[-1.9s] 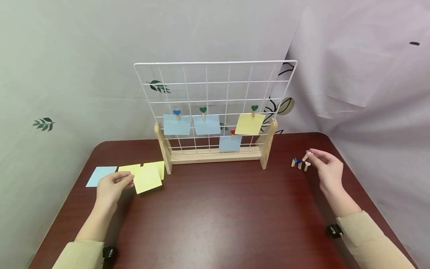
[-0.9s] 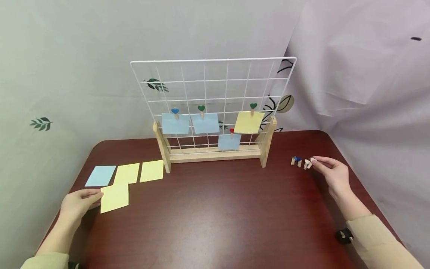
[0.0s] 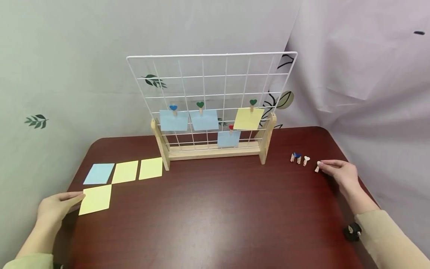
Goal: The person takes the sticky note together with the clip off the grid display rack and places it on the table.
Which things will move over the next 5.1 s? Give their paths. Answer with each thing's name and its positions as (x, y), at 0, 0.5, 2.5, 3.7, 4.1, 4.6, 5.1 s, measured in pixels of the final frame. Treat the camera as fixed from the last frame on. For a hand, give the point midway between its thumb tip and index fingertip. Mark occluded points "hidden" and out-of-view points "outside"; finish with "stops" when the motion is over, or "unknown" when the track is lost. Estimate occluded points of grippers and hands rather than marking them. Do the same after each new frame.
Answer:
right hand: (319, 164) (316, 165) (320, 154) (289, 149) (275, 153) (258, 153) (240, 148)

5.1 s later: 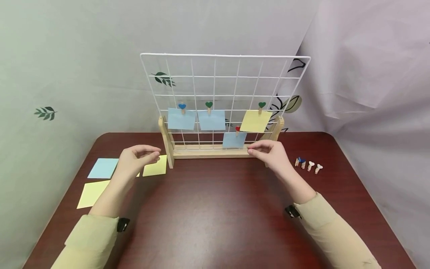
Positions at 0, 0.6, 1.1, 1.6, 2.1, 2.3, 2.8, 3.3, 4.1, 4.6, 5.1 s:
left hand: (154, 154) (160, 139) (161, 126) (159, 117) (161, 113) stops
right hand: (246, 150) (227, 143) (214, 136) (197, 127) (186, 116) (183, 113) (179, 105) (176, 103) stops

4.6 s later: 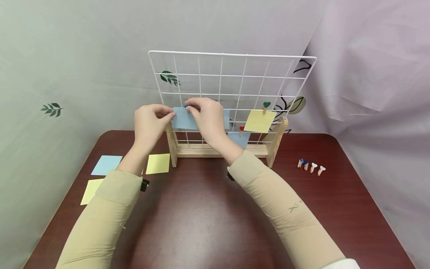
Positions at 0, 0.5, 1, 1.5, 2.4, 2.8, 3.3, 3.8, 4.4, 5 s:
blue sticky note: (185, 119) (185, 119) (184, 119) (183, 119) (177, 120) (173, 122) (169, 128) (163, 135) (157, 146) (151, 159)
wooden clip with blue heart: (187, 108) (187, 108) (188, 105) (189, 103) (196, 104) (202, 104) (209, 106) (216, 113) (221, 123) (226, 134)
left hand: (169, 111) (169, 112) (168, 111) (164, 112) (158, 115) (154, 117) (149, 123) (144, 131) (137, 144) (131, 156)
right hand: (181, 103) (181, 103) (181, 99) (183, 97) (191, 97) (197, 98) (205, 101) (212, 108) (217, 119) (223, 130)

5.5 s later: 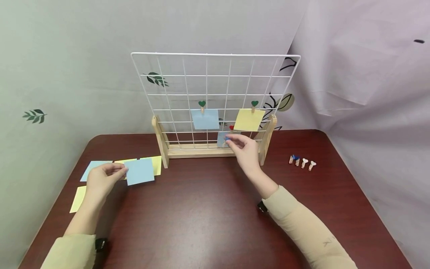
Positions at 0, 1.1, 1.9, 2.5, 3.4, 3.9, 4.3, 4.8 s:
blue sticky note: (140, 171) (135, 184) (123, 192) (120, 193) (121, 194) (121, 193) (123, 192) (120, 193)
wooden clip with blue heart: (226, 140) (239, 150) (255, 153) (271, 156) (293, 158) (309, 161) (321, 165) (322, 169)
left hand: (120, 170) (116, 183) (104, 189) (98, 192) stops
right hand: (223, 138) (237, 147) (255, 150) (271, 153) (294, 156) (312, 159) (323, 164) (324, 167)

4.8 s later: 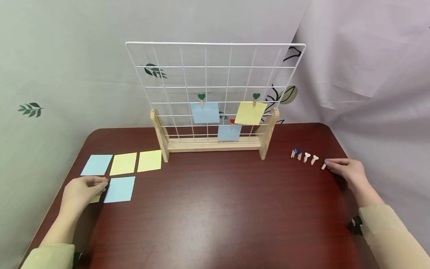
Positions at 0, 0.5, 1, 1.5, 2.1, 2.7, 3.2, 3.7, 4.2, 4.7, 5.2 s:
left hand: (97, 185) (101, 182) (115, 177) (126, 169) (143, 160) (154, 152) (168, 142) (179, 132) (187, 127) (189, 125) (192, 123)
right hand: (327, 163) (326, 163) (326, 156) (316, 148) (306, 138) (289, 134) (270, 129) (253, 124) (238, 122) (227, 121) (217, 117)

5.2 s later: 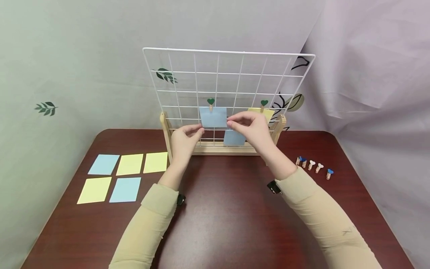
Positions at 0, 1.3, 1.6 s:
right hand: (225, 121) (208, 99) unknown

